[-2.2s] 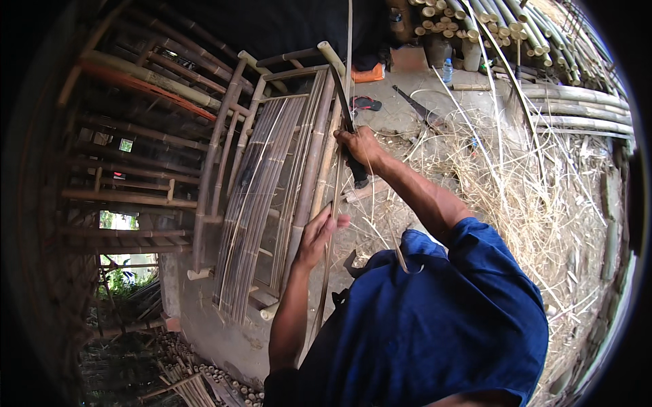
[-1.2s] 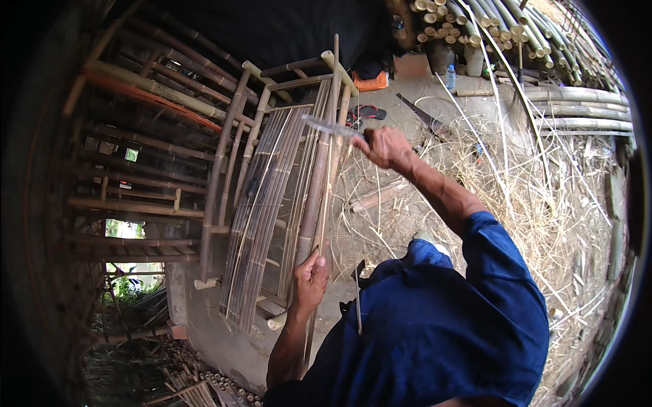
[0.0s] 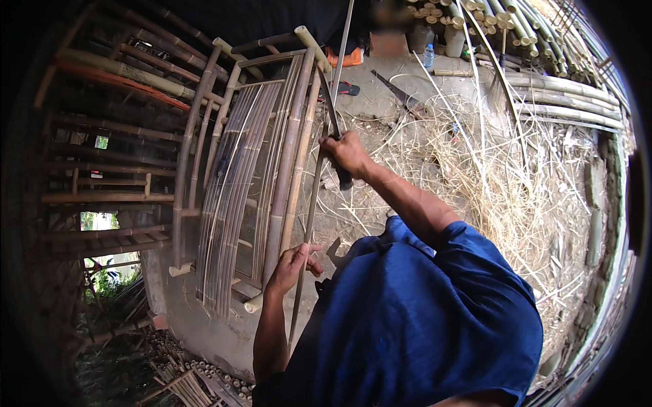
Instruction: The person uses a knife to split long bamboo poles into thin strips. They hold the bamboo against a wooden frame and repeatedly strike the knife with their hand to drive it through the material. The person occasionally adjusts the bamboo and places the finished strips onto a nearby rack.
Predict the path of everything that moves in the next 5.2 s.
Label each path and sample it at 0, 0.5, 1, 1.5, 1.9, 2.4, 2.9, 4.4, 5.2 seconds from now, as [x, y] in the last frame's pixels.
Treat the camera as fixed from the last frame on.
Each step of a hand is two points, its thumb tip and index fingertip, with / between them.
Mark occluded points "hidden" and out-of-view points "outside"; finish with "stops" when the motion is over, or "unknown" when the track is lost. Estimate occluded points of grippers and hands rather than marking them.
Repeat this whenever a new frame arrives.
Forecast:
large knife with black handle: [334, 127] [295, 203] [324, 103] [344, 51] outside [277, 175] [304, 108] [299, 223] [357, 19]
long thin bamboo strip: [317, 183] [297, 186] [305, 183] [300, 193] [330, 185] [268, 193] [280, 199] [298, 205] [323, 204]
left hand: [303, 241]/[313, 238] [310, 194]/[309, 191] [307, 248]/[300, 222] [298, 296]/[289, 267] [286, 357]/[277, 335] [278, 188]/[281, 173] [296, 247]/[289, 222] [313, 201]/[296, 198] [306, 358]/[287, 334]
right hand: [323, 141]/[325, 152] [314, 208]/[328, 194] [335, 111]/[353, 119] [353, 59]/[367, 66] outside/[449, 3] [291, 187]/[312, 174] [309, 118]/[334, 119] [319, 222]/[326, 207] [354, 23]/[366, 41]

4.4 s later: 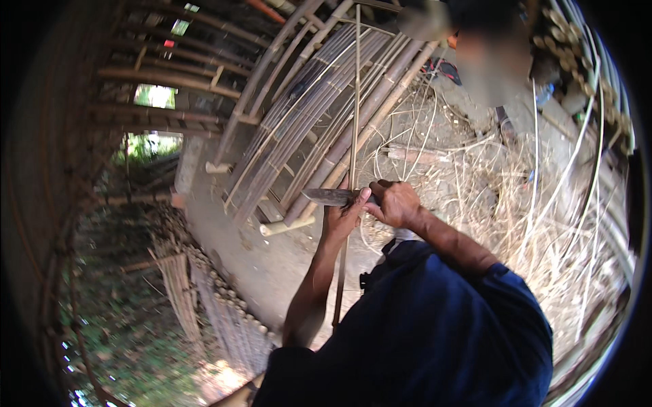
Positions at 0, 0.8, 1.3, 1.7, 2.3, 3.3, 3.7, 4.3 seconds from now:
large knife with black handle: [344, 197] [498, 25] [323, 176] [378, 117] [398, 96] [381, 148] [497, 113] [414, 171]
long thin bamboo strip: [351, 183] [376, 188] [319, 177] [340, 186] [336, 216] [356, 183] [342, 244] [267, 219]
left hand: [367, 190]/[353, 173] [287, 315]/[282, 288] [328, 173]/[324, 162] [348, 208]/[341, 184] [318, 284]/[314, 258] [357, 187]/[357, 192] [327, 266]/[331, 272] [173, 264]/[190, 233]
right hand: [363, 208]/[377, 195] [494, 28]/[497, 51] [338, 184]/[360, 183] [384, 123]/[400, 142] [413, 104]/[422, 112] [386, 157]/[408, 162] [478, 101]/[488, 119] [400, 171]/[402, 185]

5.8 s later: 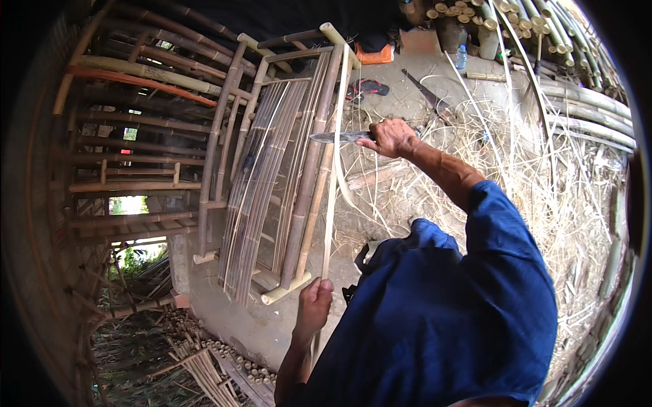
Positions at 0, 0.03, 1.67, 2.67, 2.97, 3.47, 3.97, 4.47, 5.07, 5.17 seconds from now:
large knife with black handle: [352, 136] [348, 137] [378, 34] [369, 84] [337, 100] [368, 78] [407, 113] [332, 129] [333, 16] [315, 24]
long thin bamboo strip: [327, 254] [327, 256] [346, 215] [336, 226] [327, 211] [330, 237] [319, 275] [321, 192] [297, 164] [288, 160]
left hand: [326, 283]/[328, 295] [326, 285]/[328, 297] [319, 331]/[322, 325] [332, 304]/[324, 287] [321, 266]/[325, 257] [325, 258]/[329, 250] [314, 291]/[313, 283] [328, 174]/[329, 174] [297, 170]/[299, 176] [290, 174]/[290, 177]
right hand: [352, 148]/[377, 150] [354, 144]/[380, 146] [389, 38]/[412, 50] [355, 72]/[372, 90] [325, 114]/[330, 125] [364, 91]/[381, 100] [399, 114]/[416, 121] [324, 126]/[331, 138] [320, 24]/[320, 14] [308, 39]/[302, 28]

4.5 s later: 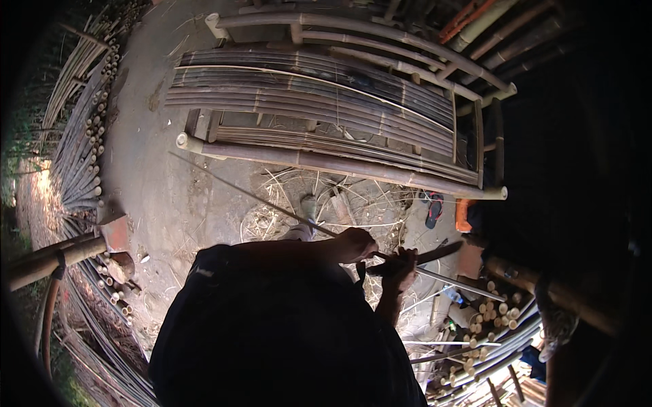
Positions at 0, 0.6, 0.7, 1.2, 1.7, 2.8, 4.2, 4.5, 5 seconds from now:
large knife with black handle: [416, 259] [515, 244] [515, 225] [512, 204] [522, 181] [437, 173] [471, 174] [477, 170] [479, 168]
long thin bamboo strip: [346, 241] [361, 185] [361, 174] [362, 176] [354, 167] [337, 189] [359, 202] stops
left hand: [369, 259]/[368, 253] [363, 179]/[355, 178] [357, 163]/[351, 161] [347, 153]/[344, 151] [338, 142]/[334, 137] [350, 147]/[337, 149] [350, 142]/[336, 137] [349, 147]/[336, 140] [324, 144]/[313, 139]
right hand: [420, 253]/[406, 251] [513, 229]/[521, 226] [503, 209]/[515, 208] [505, 191]/[497, 197] [514, 166]/[512, 169] [435, 166]/[431, 171] [466, 186]/[474, 177] [466, 183]/[473, 174] [479, 179]/[481, 174]

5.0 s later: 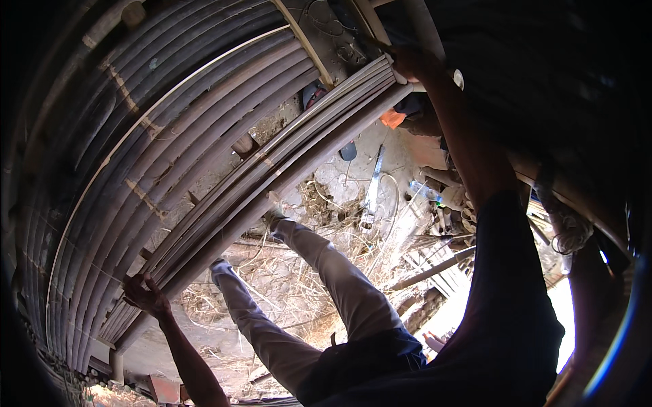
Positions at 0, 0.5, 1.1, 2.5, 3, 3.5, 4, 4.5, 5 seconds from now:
large knife with black handle: [379, 45] [364, 62] [349, 219] [348, 259] [350, 249] [350, 259] [354, 280] [311, 312] [335, 379]
long thin bamboo strip: [250, 178] [246, 181] [209, 214] [209, 214] [209, 214] [209, 214] hidden hidden hidden
long thin bamboo strip: [120, 144] [120, 144] [120, 144] [120, 144] [120, 144] [120, 144] [116, 167] [145, 220] [186, 270]
left hand: [146, 275]/[135, 276] [152, 269]/[132, 266] [161, 263]/[137, 261] [131, 299]/[118, 298] [111, 319]/[101, 321] [115, 318]/[108, 324] [59, 275]/[51, 268] [128, 348]/[122, 341] outside
right hand: [392, 67]/[388, 54] [389, 93]/[388, 73] [349, 247]/[357, 236] [351, 282]/[363, 274] [358, 276]/[367, 264] [355, 284]/[365, 276] [347, 300]/[356, 299] [315, 326]/[327, 320] [343, 388]/[338, 369]

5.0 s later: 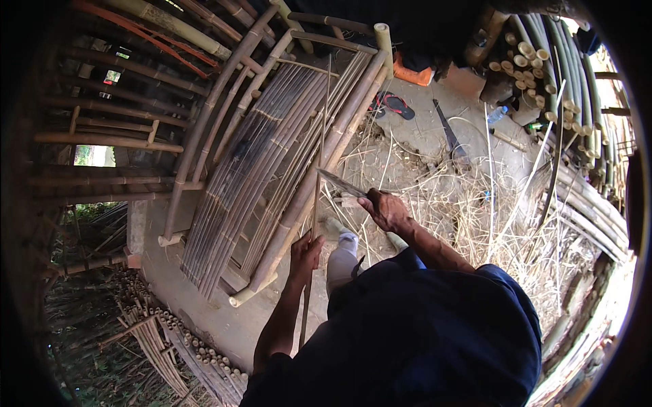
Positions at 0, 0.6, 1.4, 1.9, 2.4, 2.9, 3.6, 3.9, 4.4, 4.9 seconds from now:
large knife with black handle: [352, 189] [307, 227] [310, 163] [310, 217] [320, 193] [329, 210] [414, 48] [334, 232] [352, 154] [352, 133]
long thin bamboo strip: [316, 209] [286, 213] [296, 212] [289, 218] [304, 238] [315, 241] [317, 236] [298, 229] [302, 213] [315, 211]
left hand: [321, 238]/[322, 241] [315, 261]/[308, 243] [304, 337]/[301, 319] [311, 274]/[313, 259] [321, 304]/[321, 288] [333, 319]/[330, 304] [333, 361]/[328, 350] [351, 260]/[325, 238] [362, 278]/[337, 246] [355, 320]/[333, 282]
right hand: [361, 201]/[372, 202] [325, 236]/[339, 223] [303, 168]/[305, 187] [319, 232]/[337, 217] [331, 221]/[341, 203] [344, 208]/[359, 193] [419, 74]/[426, 65] [352, 234]/[364, 227] [363, 176]/[372, 177] [363, 153]/[370, 153]

